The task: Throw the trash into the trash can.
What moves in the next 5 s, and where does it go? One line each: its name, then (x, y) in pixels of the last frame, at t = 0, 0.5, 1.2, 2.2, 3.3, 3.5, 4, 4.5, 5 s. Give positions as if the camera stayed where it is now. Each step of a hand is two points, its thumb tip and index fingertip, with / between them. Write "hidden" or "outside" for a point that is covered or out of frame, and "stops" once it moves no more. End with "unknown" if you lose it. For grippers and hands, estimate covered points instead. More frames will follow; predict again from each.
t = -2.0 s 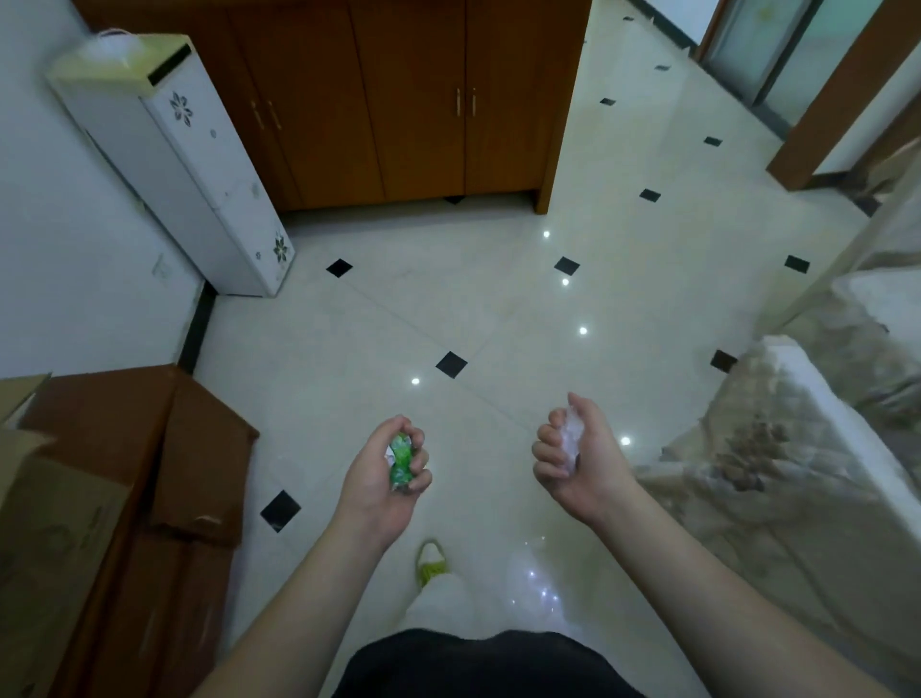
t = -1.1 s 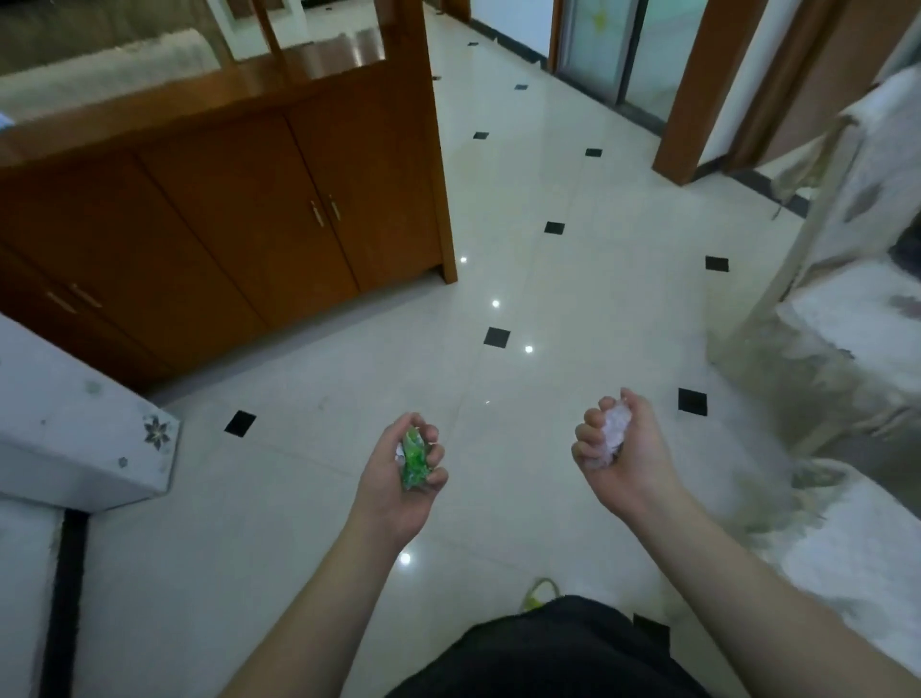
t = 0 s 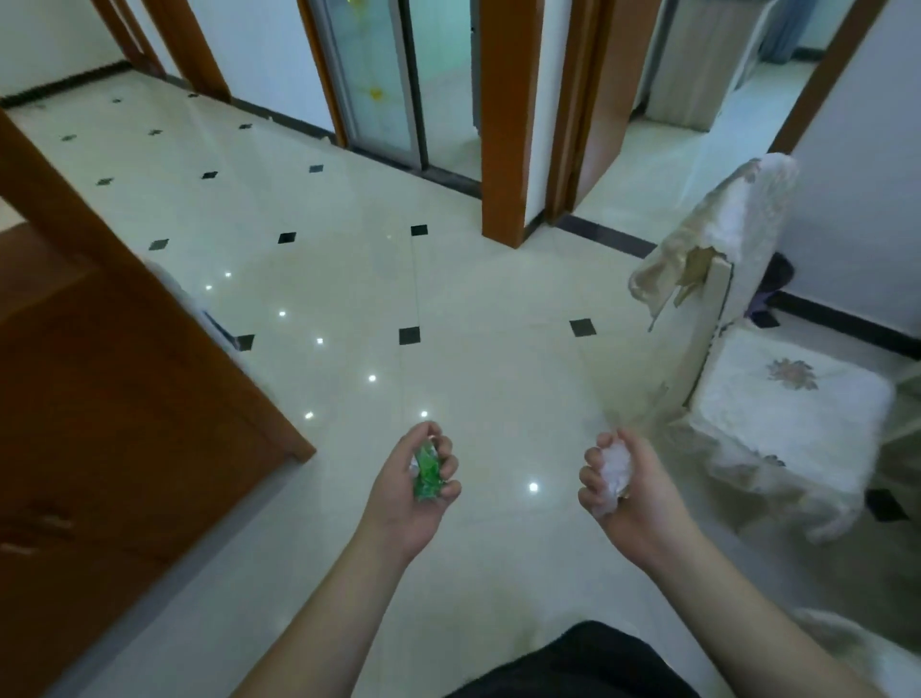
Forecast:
green crumpled wrapper: (426, 471) (523, 256) (497, 139) (677, 73) (825, 88) (829, 104) (811, 175) hidden hidden
white crumpled tissue: (614, 472) (619, 287) (583, 157) (729, 107) (846, 135) (846, 148) (810, 200) (764, 261) (752, 262)
left hand: (438, 430)/(440, 436) (536, 232)/(533, 236) (509, 126)/(506, 128) (693, 65)/(692, 66) (841, 86)/(840, 85) (842, 105)/(841, 102) (816, 179)/(814, 177) (759, 238)/(766, 240) (759, 246)/(775, 242)
right hand: (609, 428)/(603, 444) (618, 249)/(609, 265) (594, 132)/(578, 140) (749, 89)/(730, 92) (874, 119)/(850, 124) (874, 130)/(848, 140) (830, 191)/(821, 194) (759, 253)/(775, 256) (760, 253)/(779, 251)

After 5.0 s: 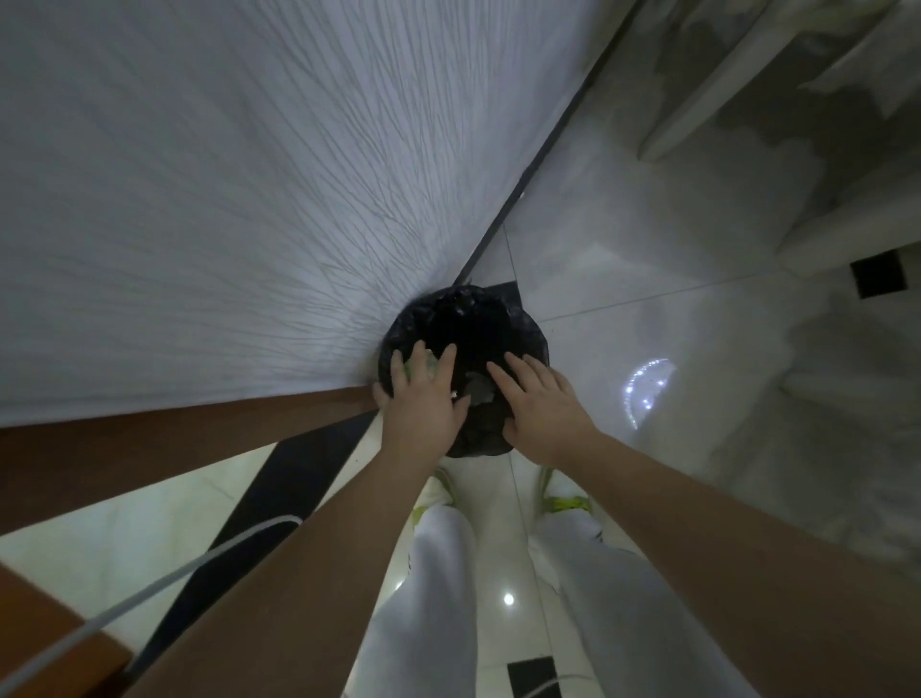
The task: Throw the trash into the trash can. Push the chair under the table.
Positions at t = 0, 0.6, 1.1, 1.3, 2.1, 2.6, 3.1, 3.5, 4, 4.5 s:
white chair with quilted cover: (856, 432) (856, 432) (856, 432) (856, 432) (856, 432) (856, 432) (856, 432) (856, 432) outside outside
left hand: (464, 398)/(445, 345) (445, 587)/(416, 468) unknown
right hand: (506, 415)/(495, 356) (531, 533)/(522, 412) unknown

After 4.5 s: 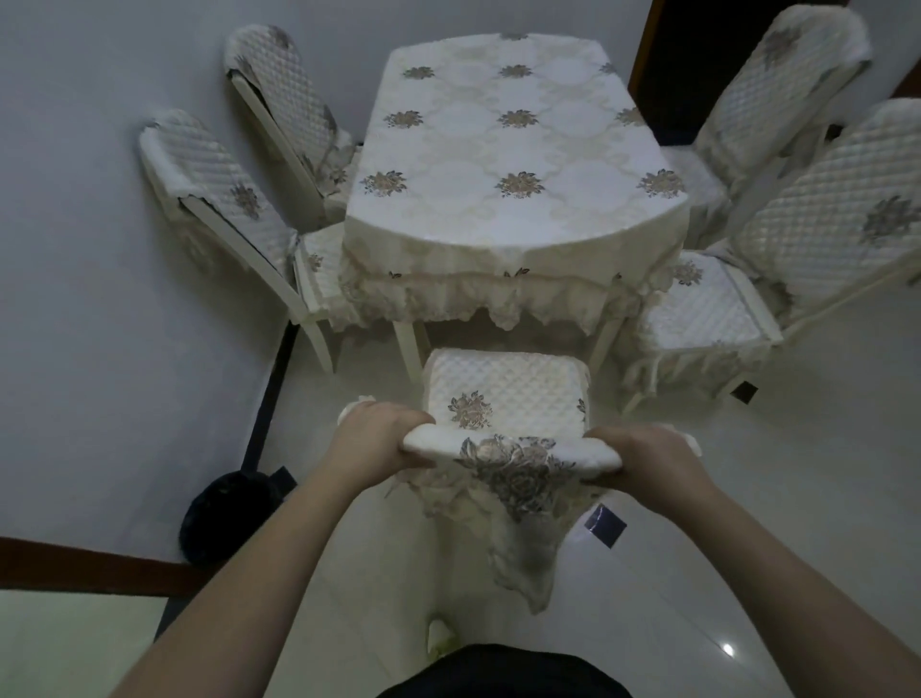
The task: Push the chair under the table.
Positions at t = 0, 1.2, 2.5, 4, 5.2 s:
white chair with quilted cover: (511, 446) (506, 390) (520, 361) (521, 375) (506, 367)
left hand: (430, 464)/(429, 434) (450, 364)/(443, 335) (492, 323)/(484, 300) (487, 332)/(481, 310) (471, 331)/(455, 306)
right hand: (590, 481)/(587, 451) (573, 371)/(573, 344) (606, 315)/(605, 296) (595, 325)/(594, 306) (578, 326)/(578, 306)

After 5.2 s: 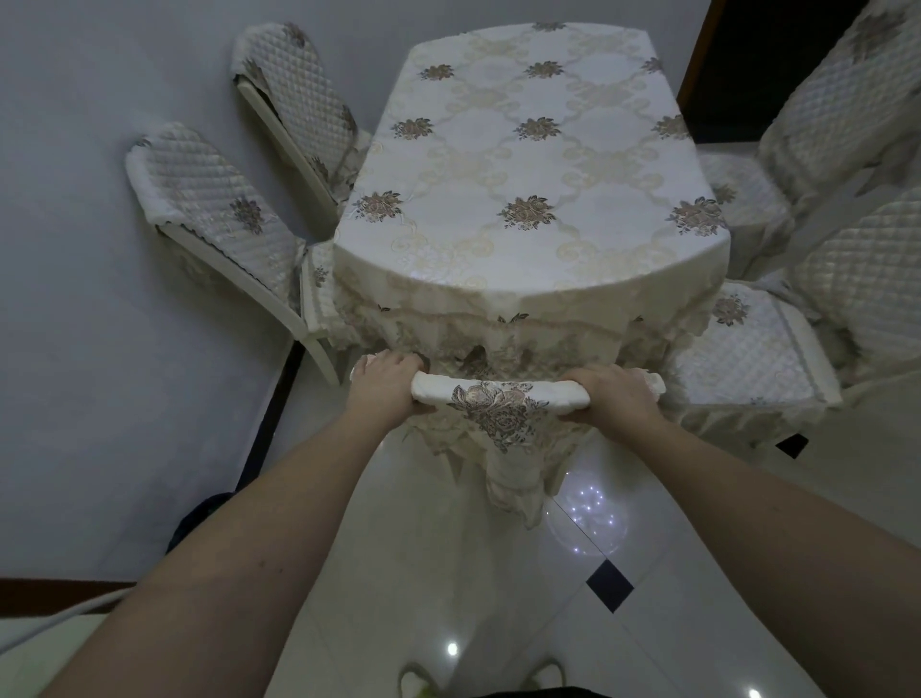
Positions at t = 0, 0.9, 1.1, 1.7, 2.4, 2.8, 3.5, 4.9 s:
left hand: (432, 409)/(418, 376) (535, 448)/(539, 396) (601, 458)/(604, 399) (805, 518)/(815, 473) outside outside outside outside
right hand: (558, 415)/(562, 387) (722, 503)/(738, 456) (811, 583)/(840, 531) outside outside outside outside outside

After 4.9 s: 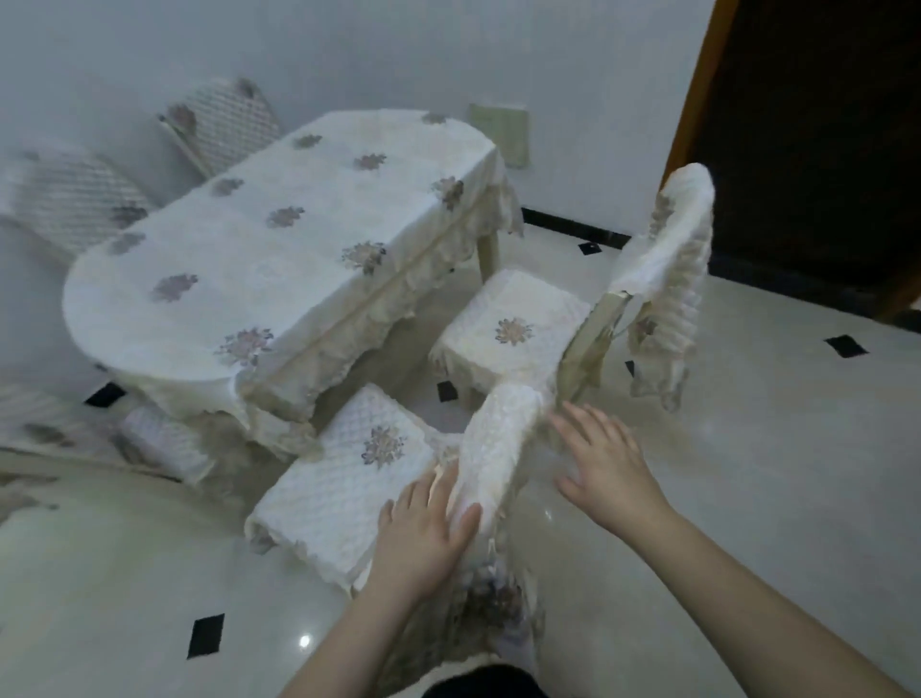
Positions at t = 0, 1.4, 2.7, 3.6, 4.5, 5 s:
white chair with quilted cover: (432, 482) (416, 515) (473, 434) (447, 407) (416, 385) (416, 387)
left hand: (472, 507)/(453, 458) (409, 635)/(411, 614) (455, 490)/(457, 474) (428, 445)/(429, 424) (375, 405)/(370, 386) (372, 402)/(368, 384)
right hand: (560, 478)/(552, 414) (511, 427)/(494, 438) (568, 354)/(545, 358) (517, 314)/(500, 320) (460, 292)/(445, 296) (460, 293)/(443, 294)

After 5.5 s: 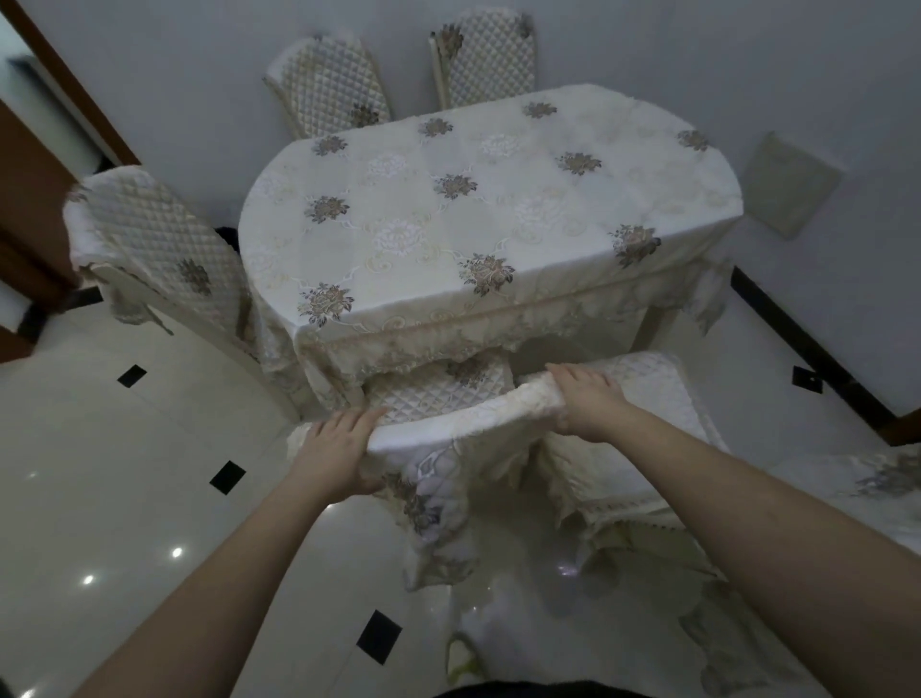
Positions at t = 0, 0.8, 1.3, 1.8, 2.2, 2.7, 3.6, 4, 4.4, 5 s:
white chair with quilted cover: (691, 482) (691, 482) (684, 486) (643, 488) (648, 460) (638, 415) (625, 395) (619, 393) stops
left hand: (387, 482)/(380, 406) (831, 519)/(787, 461) outside/(883, 517) (816, 597)/(797, 539) (773, 523)/(780, 505) (722, 410)/(716, 387) (698, 353)/(695, 336) (683, 354)/(681, 338) (667, 346)/(666, 334) (663, 345)/(662, 337)
right hand: (548, 421)/(551, 360) (880, 447)/(883, 387) outside outside outside/(912, 442) (871, 376)/(856, 365) (824, 315)/(812, 315) (806, 316)/(787, 314) (791, 311)/(771, 310) (781, 315)/(762, 311)

